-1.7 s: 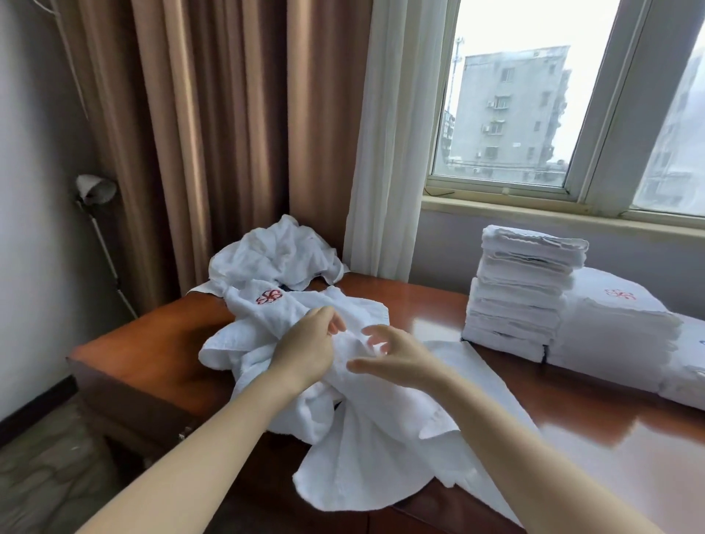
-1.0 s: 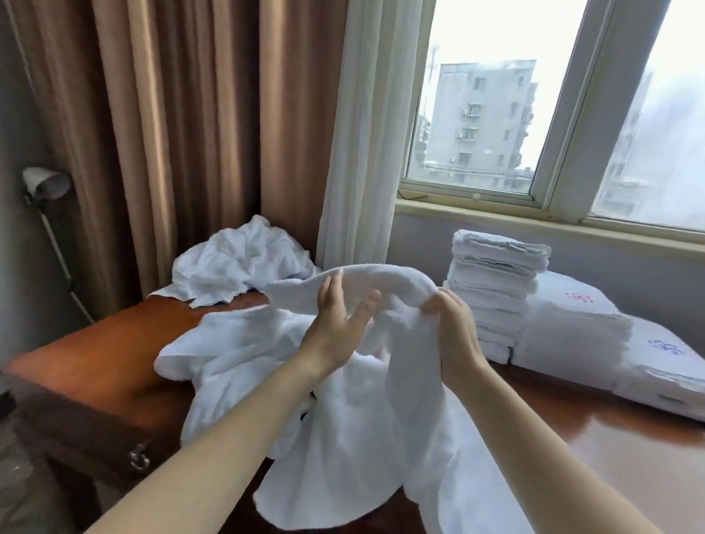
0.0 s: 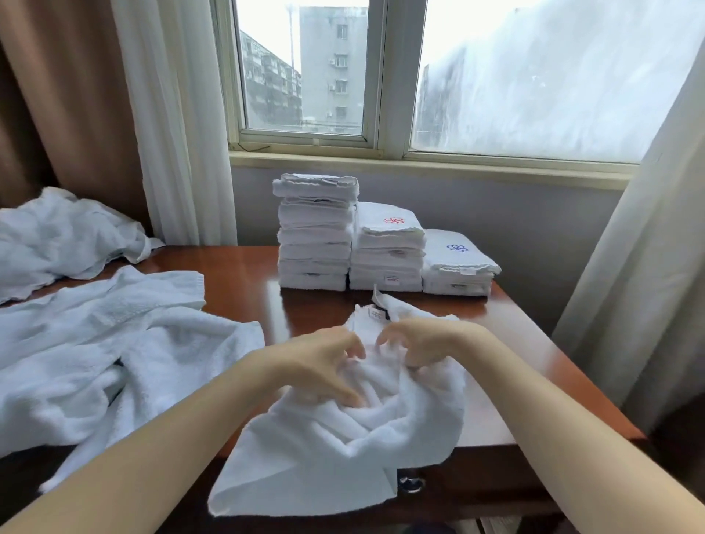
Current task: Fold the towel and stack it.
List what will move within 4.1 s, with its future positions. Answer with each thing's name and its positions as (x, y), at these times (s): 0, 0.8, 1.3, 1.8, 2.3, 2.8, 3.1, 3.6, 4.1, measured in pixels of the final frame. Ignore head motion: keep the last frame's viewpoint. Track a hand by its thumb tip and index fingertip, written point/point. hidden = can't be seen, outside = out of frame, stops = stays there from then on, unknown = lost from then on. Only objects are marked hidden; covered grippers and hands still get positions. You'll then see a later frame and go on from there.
white towel with red flower logo: (358, 413) (345, 409) (346, 305) (298, 351) (335, 370) (393, 406) (384, 403) (419, 332) (388, 344)
left hand: (357, 398)/(363, 355) (303, 442)/(323, 375) (262, 293)/(281, 285) (243, 300)/(244, 318) (360, 341)/(358, 339) (385, 326)/(393, 311) (349, 334)/(355, 330) (402, 281)/(408, 245) (387, 323)/(378, 304)
right hand: (412, 358)/(378, 346) (450, 325)/(442, 326) (450, 270)/(454, 272) (399, 330)/(409, 327) (412, 337)/(397, 335) (446, 331)/(431, 317) (443, 339)/(432, 339) (506, 230)/(504, 234) (423, 326)/(414, 309)

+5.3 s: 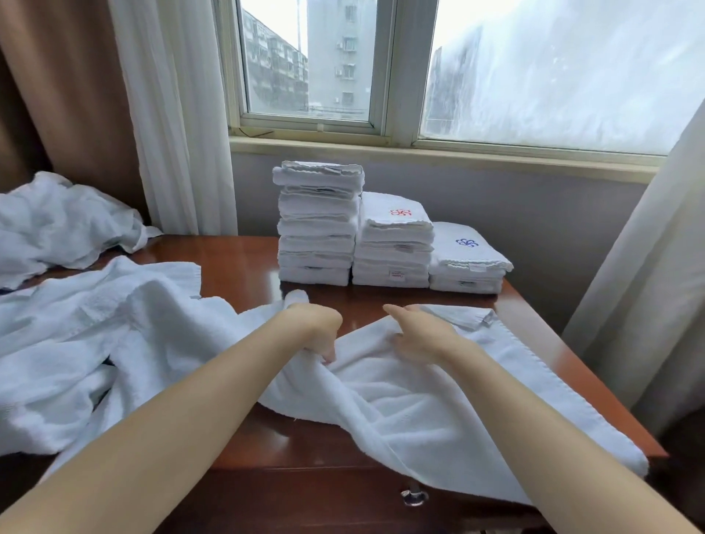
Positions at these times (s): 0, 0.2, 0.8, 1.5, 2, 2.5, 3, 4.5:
white towel with red flower logo: (352, 380) (360, 380) (394, 382) (358, 242) (268, 274) (384, 334) (389, 354) (388, 393)
left hand: (325, 351)/(318, 351) (322, 352)/(322, 354) (343, 290)/(349, 290) (278, 133)/(272, 122) outside (341, 169)/(337, 164) (353, 244)/(353, 240) (445, 324)/(437, 342)
right hand: (397, 333)/(384, 302) (410, 333)/(415, 289) (437, 347)/(450, 331) (503, 162)/(507, 158) (524, 35)/(553, 10) (526, 200)/(527, 197) (474, 264)/(477, 258) (540, 350)/(516, 355)

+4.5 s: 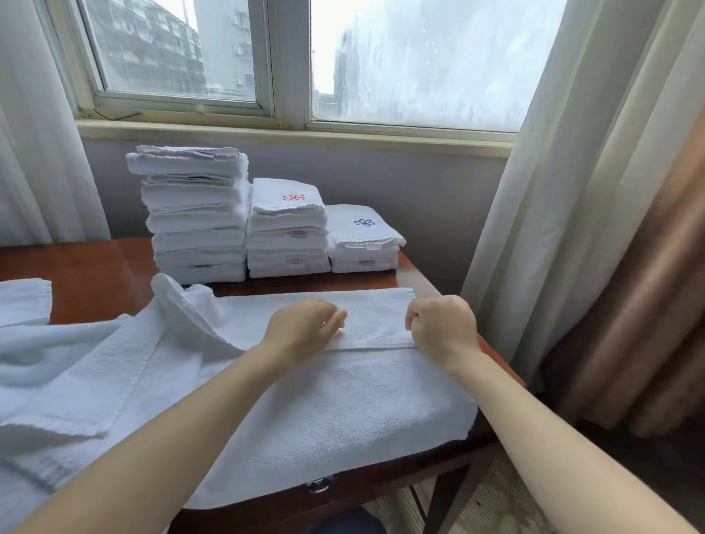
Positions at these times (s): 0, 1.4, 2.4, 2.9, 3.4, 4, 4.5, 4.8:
white towel with red flower logo: (292, 385) (333, 376) (296, 386) (203, 378) (179, 357) (243, 359) (268, 362) (290, 370)
plain white towel: (44, 358) (44, 358) (50, 408) outside outside stops
left hand: (341, 306)/(338, 324) (348, 303)/(351, 301) (141, 375)/(170, 359) (33, 370)/(41, 373) outside outside (99, 351)/(104, 321) (126, 363)/(121, 328)
right hand: (428, 315)/(410, 323) (384, 297)/(384, 283) (167, 324)/(160, 330) (76, 248)/(72, 232) (58, 181)/(59, 182) outside (150, 364)/(157, 335) (177, 369)/(179, 334)

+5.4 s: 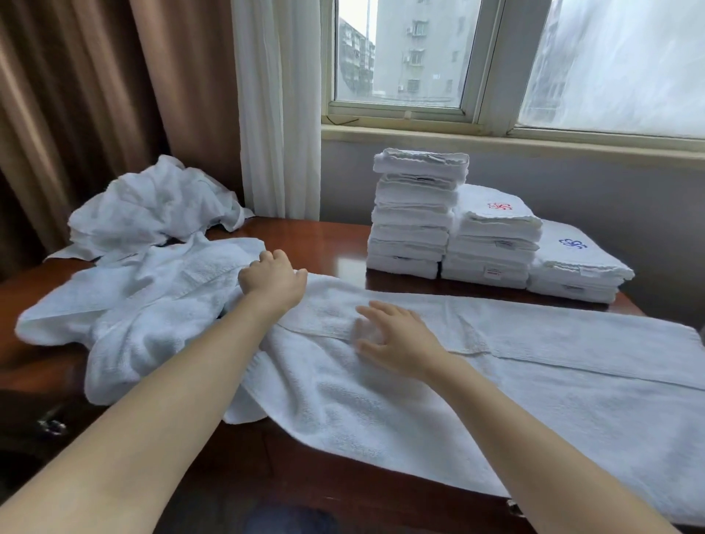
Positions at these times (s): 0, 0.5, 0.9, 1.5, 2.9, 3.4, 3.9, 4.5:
white towel with red flower logo: (474, 380) (459, 372) (470, 372) (475, 373) (469, 377) (468, 359) (433, 318) (424, 324)
left hand: (300, 265)/(273, 259) (289, 268)/(285, 251) (281, 265)/(293, 248) (346, 304)/(332, 276) (270, 405)/(282, 385) (262, 279)/(268, 283) (280, 242)/(280, 249) (280, 265)/(283, 256)
right hand: (358, 338)/(357, 303) (341, 340)/(338, 310) (351, 340)/(353, 309) (380, 324)/(394, 299) (322, 439)/(303, 419) (360, 292)/(350, 291) (362, 255)/(362, 264) (349, 280)/(349, 286)

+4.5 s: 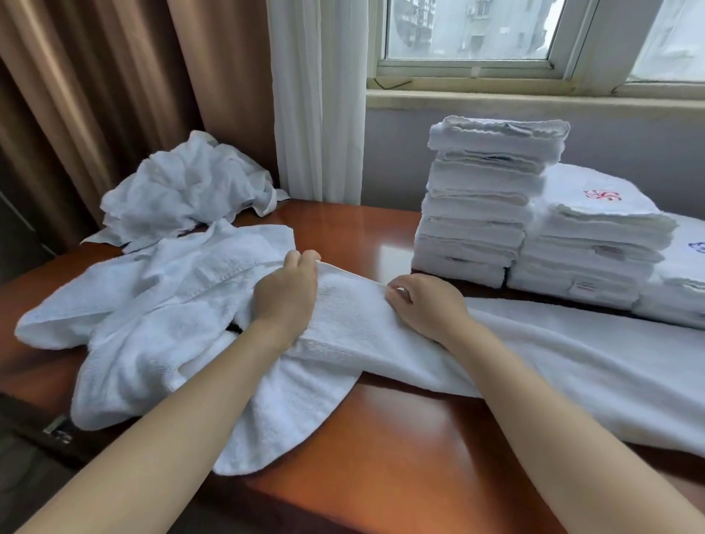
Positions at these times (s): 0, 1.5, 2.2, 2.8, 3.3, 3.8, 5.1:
white towel with red flower logo: (485, 352) (526, 407) (581, 428) (541, 394) (523, 399) (542, 407) (581, 409)
left hand: (307, 266)/(313, 254) (664, 425)/(614, 430) outside (670, 384)/(679, 354) outside (561, 341)/(548, 341) (399, 294)/(383, 290)
right hand: (389, 288)/(389, 293) outside outside outside outside (626, 392)/(626, 352) (450, 359)/(450, 323)

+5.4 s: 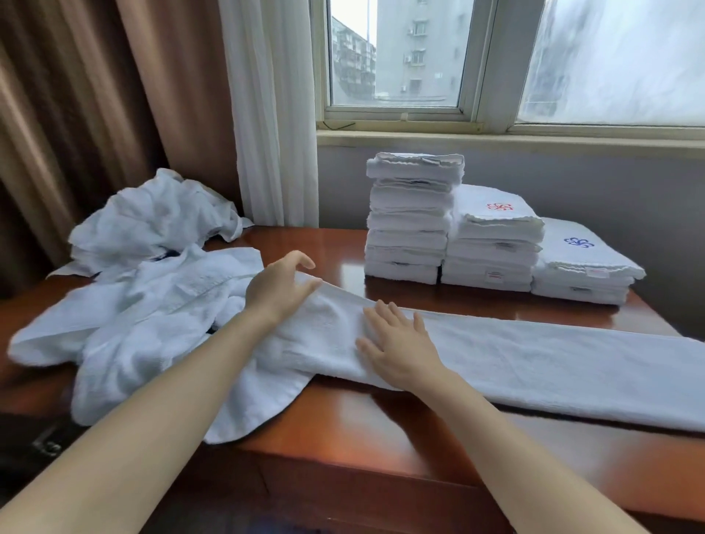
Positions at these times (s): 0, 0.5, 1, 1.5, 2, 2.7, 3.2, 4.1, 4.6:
white towel with red flower logo: (474, 358) (452, 355) (468, 354) (469, 356) (473, 358) (553, 371) (570, 370) (536, 361) (475, 350)
left hand: (319, 275)/(310, 266) (284, 303)/(282, 286) (316, 324)/(311, 293) (302, 307)/(271, 296) (302, 294)/(296, 265) (481, 272)/(481, 280) (457, 337)/(449, 314) (431, 336)/(428, 302) (374, 332)/(373, 300)
right hand: (360, 335)/(366, 304) (340, 338)/(351, 308) (371, 334)/(384, 305) (360, 346)/(364, 325) (363, 347)/(368, 314) (490, 324)/(471, 306) (527, 342)/(530, 305) (454, 343)/(460, 310) (401, 334)/(413, 306)

